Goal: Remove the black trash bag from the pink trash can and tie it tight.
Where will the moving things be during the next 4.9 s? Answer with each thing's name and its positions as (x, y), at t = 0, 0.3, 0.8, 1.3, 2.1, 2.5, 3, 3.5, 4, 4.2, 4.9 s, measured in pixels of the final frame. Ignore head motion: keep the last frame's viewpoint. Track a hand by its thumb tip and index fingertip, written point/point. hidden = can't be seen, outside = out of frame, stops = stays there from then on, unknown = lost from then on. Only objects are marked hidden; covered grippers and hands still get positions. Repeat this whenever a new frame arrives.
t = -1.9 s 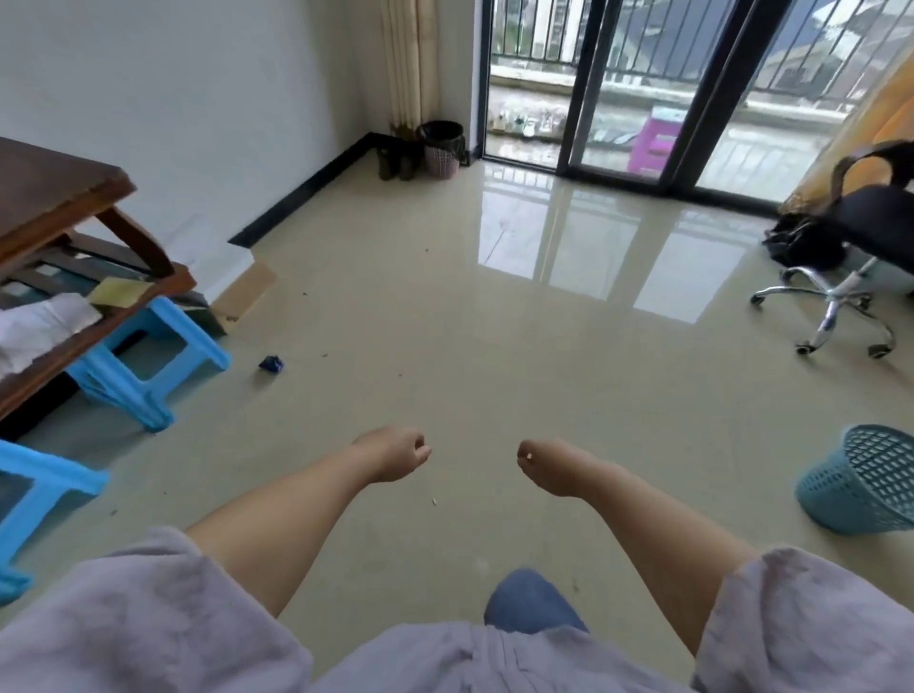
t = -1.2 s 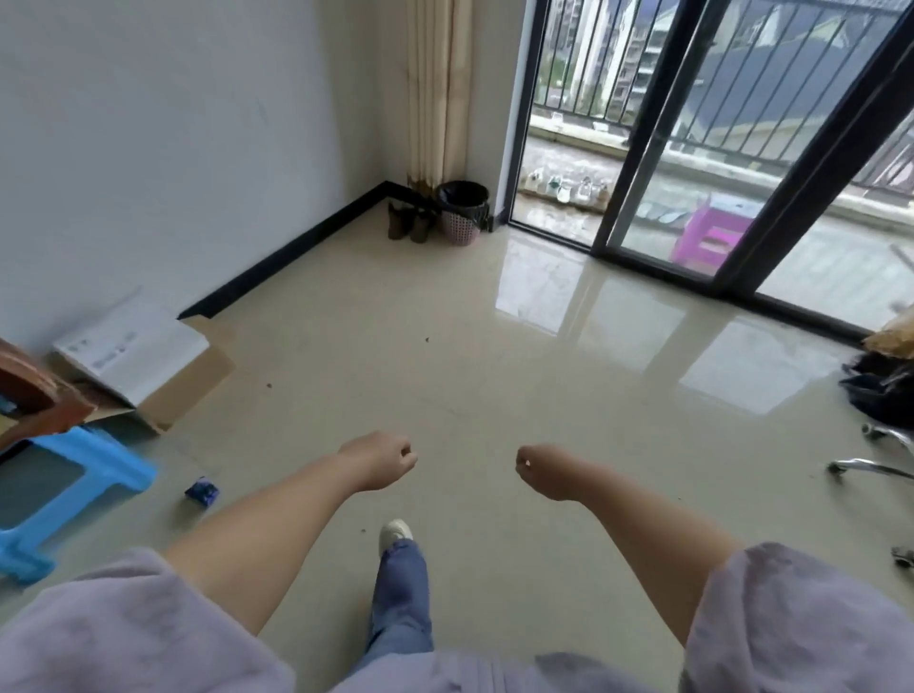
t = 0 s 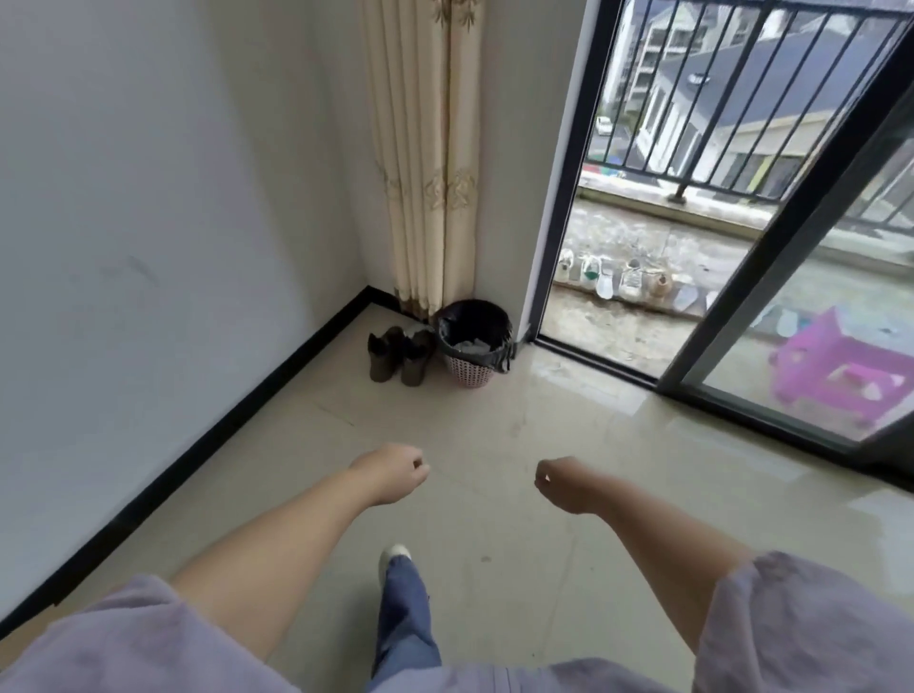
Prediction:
left hand: (425, 462)/(414, 474) (408, 331)/(398, 345) (450, 302)/(441, 312) (452, 336)/(446, 326) (440, 332)/(443, 339) (445, 342)/(450, 344) (463, 328)/(467, 330) (452, 315)/(455, 317) (475, 328)/(484, 328) (476, 326)/(485, 328) (454, 314)/(464, 312)
right hand: (539, 474)/(545, 478) (499, 359)/(506, 371) (509, 316)/(512, 328) (495, 348)/(499, 354) (501, 349)/(495, 362) (506, 351)/(504, 355) (498, 324)/(496, 320) (489, 335)/(480, 334) (479, 331)/(477, 327) (478, 338)/(476, 329) (492, 335)/(484, 333)

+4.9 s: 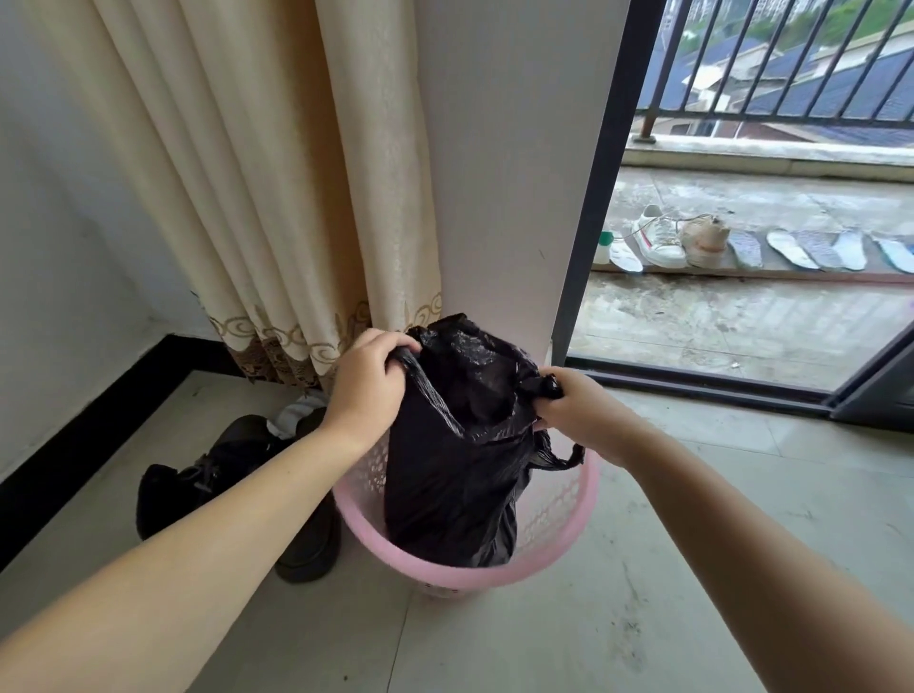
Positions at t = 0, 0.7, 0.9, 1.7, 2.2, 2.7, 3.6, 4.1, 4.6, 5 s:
black trash bag: (460, 450) (462, 454) (476, 404) (645, 514) (605, 555) (611, 526) (585, 529) (575, 545) (576, 545) (567, 539)
pink perforated trash can: (464, 486) (444, 474) (457, 459) (445, 413) stops
left hand: (387, 361)/(418, 347) (354, 431)/(333, 415) (361, 440)/(373, 427) (362, 422)/(347, 412) (637, 499)/(633, 409) (525, 399)/(568, 408) (577, 326)/(583, 362) (611, 353)/(626, 334) (569, 382)/(599, 373) (536, 368)/(540, 371)
right hand: (532, 402)/(508, 404) (500, 392)/(476, 369) (528, 320)/(517, 291) (641, 418)/(625, 404) (611, 458)/(597, 430) (668, 371)/(674, 359) (714, 313)/(706, 333) (551, 432)/(547, 415) (573, 372)/(576, 419) (578, 382)/(584, 427)

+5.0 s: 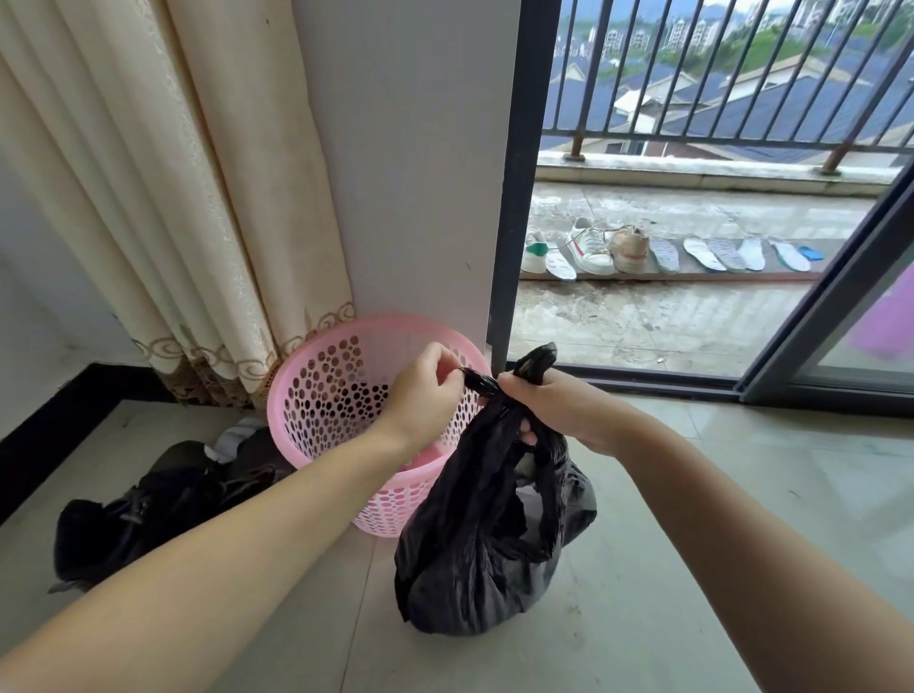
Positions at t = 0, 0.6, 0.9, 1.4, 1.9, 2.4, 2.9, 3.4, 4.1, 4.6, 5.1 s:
black trash bag: (488, 522) (512, 539) (503, 552) (497, 564) (531, 568) (490, 555) (498, 559) (538, 564) (533, 594) (542, 609) (515, 585)
left hand: (457, 367)/(462, 371) (513, 425)/(529, 423) (503, 397)/(537, 447) (478, 426)/(456, 460) (408, 471)/(380, 507) (465, 423)/(476, 413) (409, 533)/(418, 514) (429, 539)/(416, 534) (521, 485)/(524, 483) (530, 511)/(567, 450) (533, 468)/(529, 496)
right hand: (494, 377)/(501, 418) (507, 417)/(510, 428) (519, 422)/(528, 406) (565, 438)/(563, 466) (672, 547)/(683, 575) (625, 464)/(615, 473) (639, 445)/(624, 462) (694, 465)/(702, 490) (527, 496)/(522, 491) (532, 531)/(529, 539) (559, 471)/(584, 487)

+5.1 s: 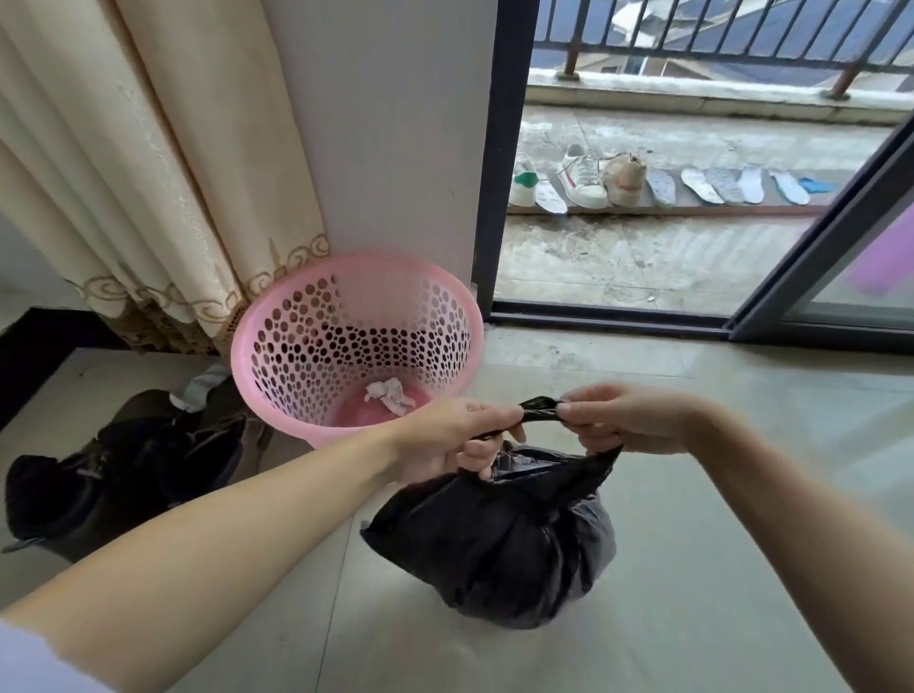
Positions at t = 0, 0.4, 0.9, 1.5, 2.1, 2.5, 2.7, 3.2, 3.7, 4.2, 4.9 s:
black trash bag: (503, 532) (570, 499) hidden hidden hidden hidden hidden hidden hidden hidden hidden
left hand: (522, 412)/(518, 442) (558, 397)/(548, 425) unknown
right hand: (550, 415)/(577, 431) (591, 407)/(632, 432) unknown

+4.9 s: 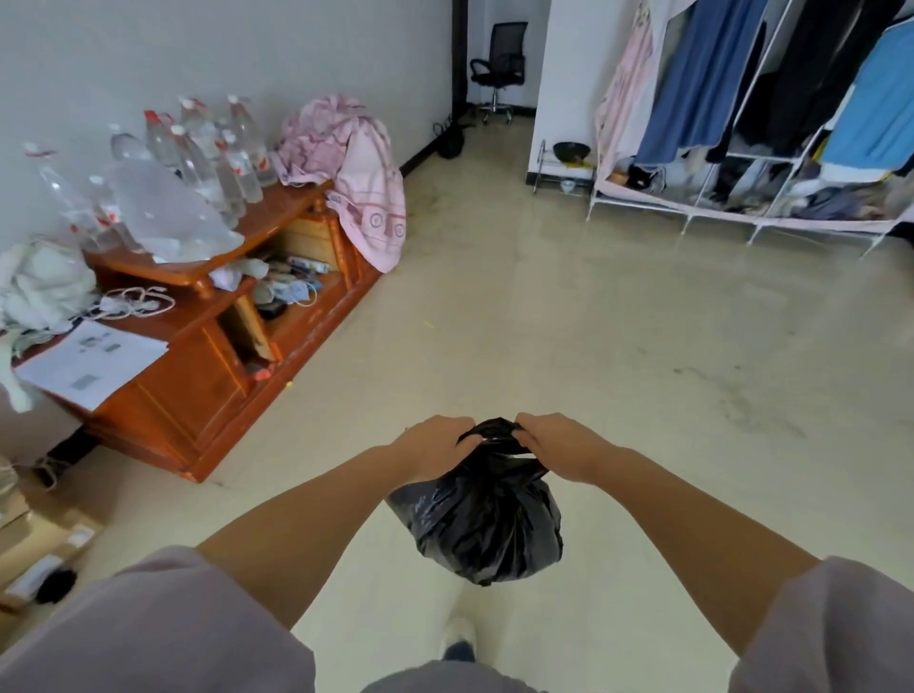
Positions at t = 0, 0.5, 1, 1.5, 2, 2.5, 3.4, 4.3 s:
black trash bag: (483, 512) (554, 308) (569, 216) (531, 153) (515, 118) (478, 93) (454, 73) (443, 74)
left hand: (479, 433)/(462, 447) (552, 266)/(542, 273) (556, 193)/(549, 199) (530, 136)/(523, 140) (507, 104)/(502, 111) (476, 79)/(472, 86) (450, 63)/(448, 69) (436, 68)/(435, 72)
right hand: (514, 428)/(528, 443) (576, 266)/(584, 274) (573, 189)/(581, 194) (543, 136)/(548, 139) (516, 103)/(521, 106) (484, 79)/(488, 82) (457, 62)/(460, 64) (442, 67)/(443, 68)

